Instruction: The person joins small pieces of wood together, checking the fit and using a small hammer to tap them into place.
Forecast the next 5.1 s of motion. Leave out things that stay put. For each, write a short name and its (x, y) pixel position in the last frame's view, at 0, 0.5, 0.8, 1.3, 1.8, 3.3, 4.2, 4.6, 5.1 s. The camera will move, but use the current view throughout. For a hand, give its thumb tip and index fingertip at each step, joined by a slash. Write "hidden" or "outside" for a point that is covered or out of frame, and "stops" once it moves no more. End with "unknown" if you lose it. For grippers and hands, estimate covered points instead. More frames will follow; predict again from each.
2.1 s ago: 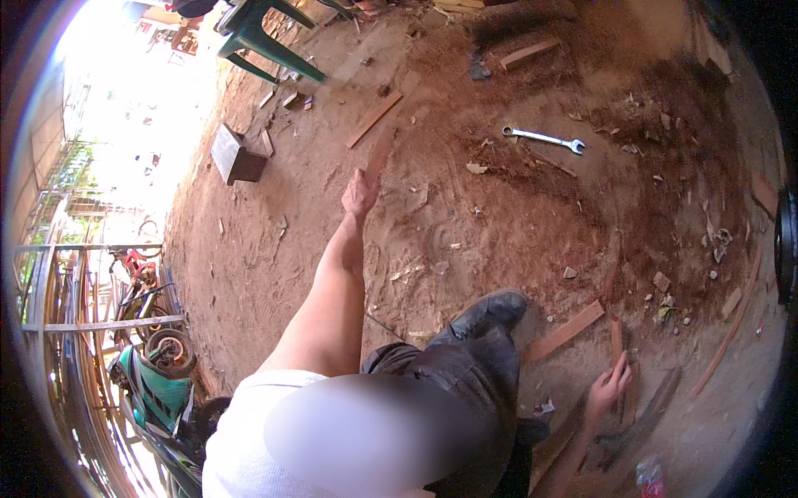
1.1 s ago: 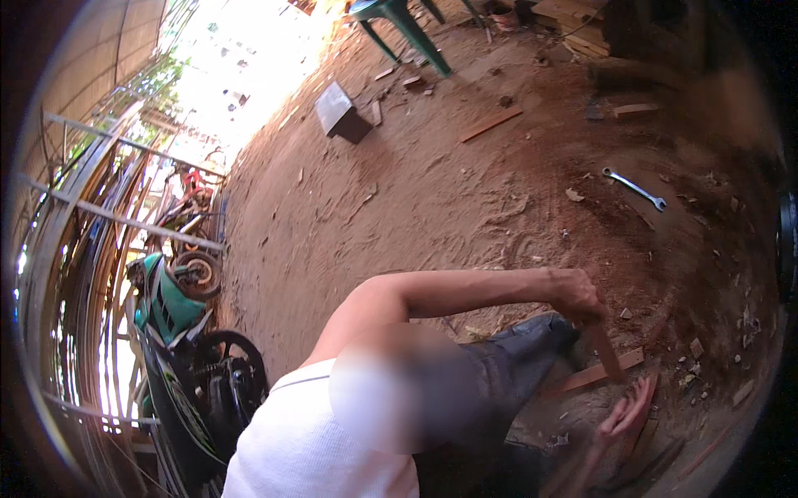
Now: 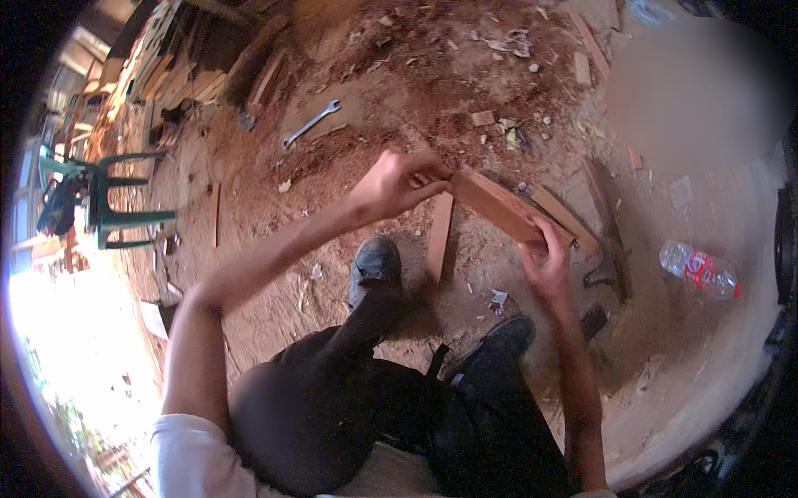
short reddish wooden slat: (496, 207) (524, 238) (522, 225) (522, 207) (541, 215) (567, 215) (567, 206) (570, 212) (522, 241)
left hand: (444, 188)/(447, 170) (468, 179)/(481, 160) (465, 185)/(480, 165) (467, 187)/(480, 166) (497, 191)/(509, 178) (525, 183)/(530, 177) (529, 180)/(530, 169) (530, 175)/(528, 167) (497, 200)/(501, 195)
right hand: (524, 243)/(533, 219) (553, 272)/(562, 250) (543, 263)/(552, 243) (551, 239)/(566, 213) (593, 253)/(605, 236) (606, 248)/(611, 234) (584, 242)/(602, 237) (592, 237)/(596, 234) (540, 275)/(543, 265)

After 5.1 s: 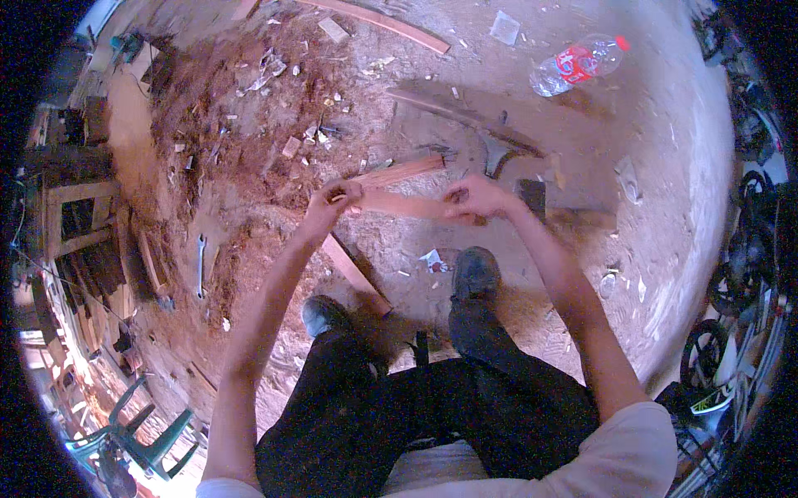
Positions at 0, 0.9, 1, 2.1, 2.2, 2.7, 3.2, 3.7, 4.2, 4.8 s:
short reddish wooden slat: (405, 204) (518, 242) stops
long reddish wooden slat: (353, 273) (353, 273) (342, 263) (356, 267) (362, 266) (350, 270) (251, 358) (313, 372) (330, 332) (337, 330)
long grained wooden slat: (393, 173) (378, 180) (370, 179) (379, 180) (379, 180) (371, 184) (348, 195) (334, 222) (339, 266) (300, 272)
short tan wooden slat: (404, 204) (348, 319) stops
left hand: (357, 195)/(360, 188) (320, 214)/(316, 199) (320, 211)/(311, 204) (349, 217)/(338, 203) (357, 215)/(344, 204) (333, 220)/(328, 217) (190, 381)/(205, 368) (251, 356)/(260, 351) (305, 296)/(294, 292) (310, 296)/(306, 283)
right hand: (448, 211)/(445, 201) (427, 174)/(419, 157) (411, 184)/(402, 165) (394, 226)/(380, 207) (398, 228)/(387, 212) (415, 189)/(405, 168) (371, 189)/(358, 176) (356, 219)/(332, 203) (355, 259)/(335, 244) (320, 270)/(296, 272)

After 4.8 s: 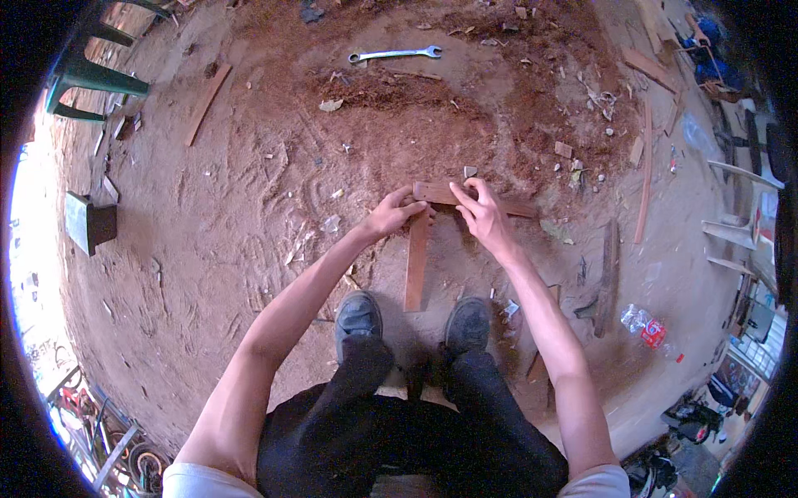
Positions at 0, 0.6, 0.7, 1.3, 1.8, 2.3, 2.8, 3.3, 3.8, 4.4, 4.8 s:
long reddish wooden slat: (416, 258) (419, 241) (419, 239) (424, 248) (408, 273) (401, 279) (403, 281) (410, 273) stops
long grained wooden slat: (476, 199) (495, 199) (497, 198) (505, 221) (494, 211) (487, 212) stops
left hand: (425, 206)/(428, 193) (426, 203)/(428, 180) (428, 205)/(430, 176) (447, 217)/(445, 168) (430, 230)/(421, 190) (422, 234)/(415, 207) (421, 224)/(414, 213) (423, 215)/(421, 197) (425, 216)/(416, 195) (423, 216)/(417, 196) (425, 218)/(422, 199)
right hand: (460, 209)/(454, 185) (484, 206)/(480, 181) (490, 205)/(483, 181) (491, 220)/(485, 189) (474, 208)/(459, 192) (468, 215)/(451, 201) (462, 218)/(447, 205) (463, 215)/(447, 200) (464, 212)/(448, 198) (462, 211)/(448, 198) (455, 215)/(454, 197)

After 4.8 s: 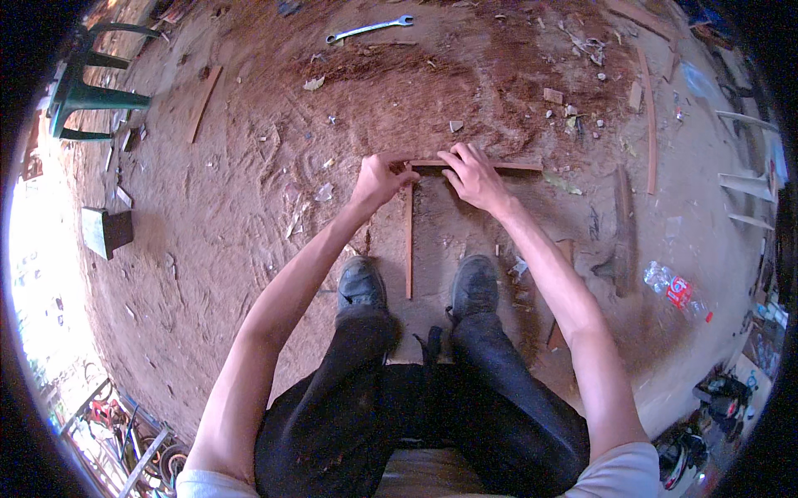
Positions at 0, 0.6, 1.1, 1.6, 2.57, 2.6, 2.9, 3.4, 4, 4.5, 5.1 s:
short tan wooden slat: (565, 254) (565, 254) (565, 254) (565, 254) (565, 254) (565, 254) (565, 254) (566, 260) (568, 267) (565, 267) (573, 236)
left hand: (414, 177)/(410, 160) (410, 175)/(409, 157) (410, 177)/(406, 160) (410, 177)/(403, 159) (411, 179)/(406, 157) (411, 179)/(407, 158) (410, 180)/(407, 161) (410, 179)/(405, 161) (407, 177)/(404, 161) (402, 180)/(399, 165) (394, 176)/(394, 162)
right hand: (446, 171)/(442, 154) (493, 170)/(483, 158) (494, 177)/(482, 159) (492, 175)/(481, 159) (489, 174)/(480, 159) (490, 175)/(481, 159) (489, 173)/(481, 158) (509, 170)/(505, 152) (564, 278)/(572, 265) (557, 274)/(571, 263) (563, 236)/(576, 224)

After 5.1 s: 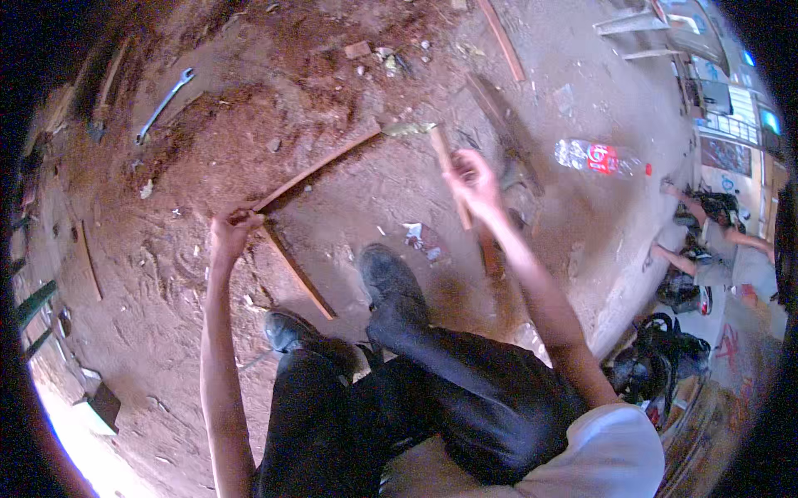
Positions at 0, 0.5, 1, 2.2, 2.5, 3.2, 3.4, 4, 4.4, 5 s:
short reddish wooden slat: (489, 253) (493, 233) (423, 206) (391, 221) stops
short tan wooden slat: (451, 177) (447, 228) stops
left hand: (259, 221)/(253, 207) (262, 218)/(256, 205) (268, 218)/(260, 205) (272, 214)/(260, 201) (272, 216)/(260, 199) (273, 213)/(260, 198) (274, 214)/(262, 199) (273, 213)/(259, 200) (270, 212)/(259, 200) (267, 217)/(256, 203)
right hand: (446, 177)/(454, 158) (484, 225)/(493, 212) (428, 203)/(420, 184) (308, 181)/(294, 177) (307, 181)/(291, 178) (304, 177)/(289, 177) (304, 178)/(291, 177) (370, 101)/(361, 94) (415, 161)/(404, 149) (434, 202)/(426, 186)

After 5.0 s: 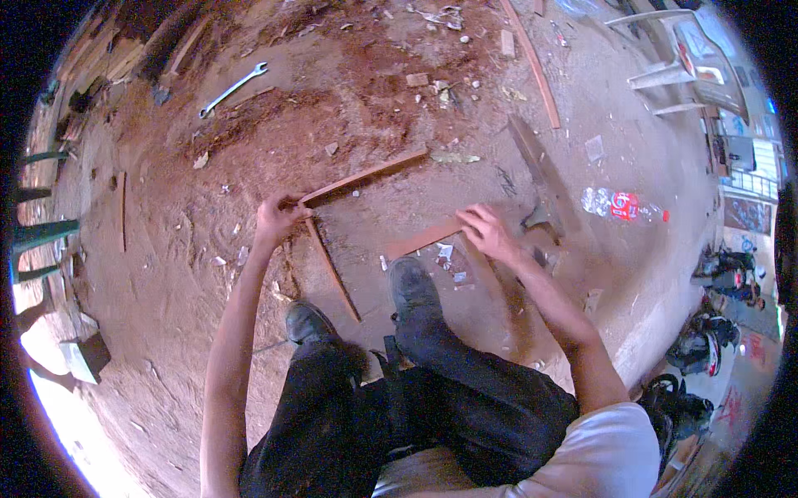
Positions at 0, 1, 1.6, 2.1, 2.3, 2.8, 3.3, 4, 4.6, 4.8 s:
long reddish wooden slat: (330, 265) (329, 267) (332, 265) (329, 265) (328, 262) (322, 256) (319, 249) (320, 251) (330, 262) (330, 264)
right hand: (465, 228)/(460, 212) (511, 160)/(510, 150) (317, 175)/(316, 171) (308, 184)/(307, 181) (310, 186)/(310, 184) (313, 192)/(313, 190) (310, 189)/(311, 187) (313, 184)/(310, 184) (396, 190)/(389, 187) (466, 234)/(462, 231)

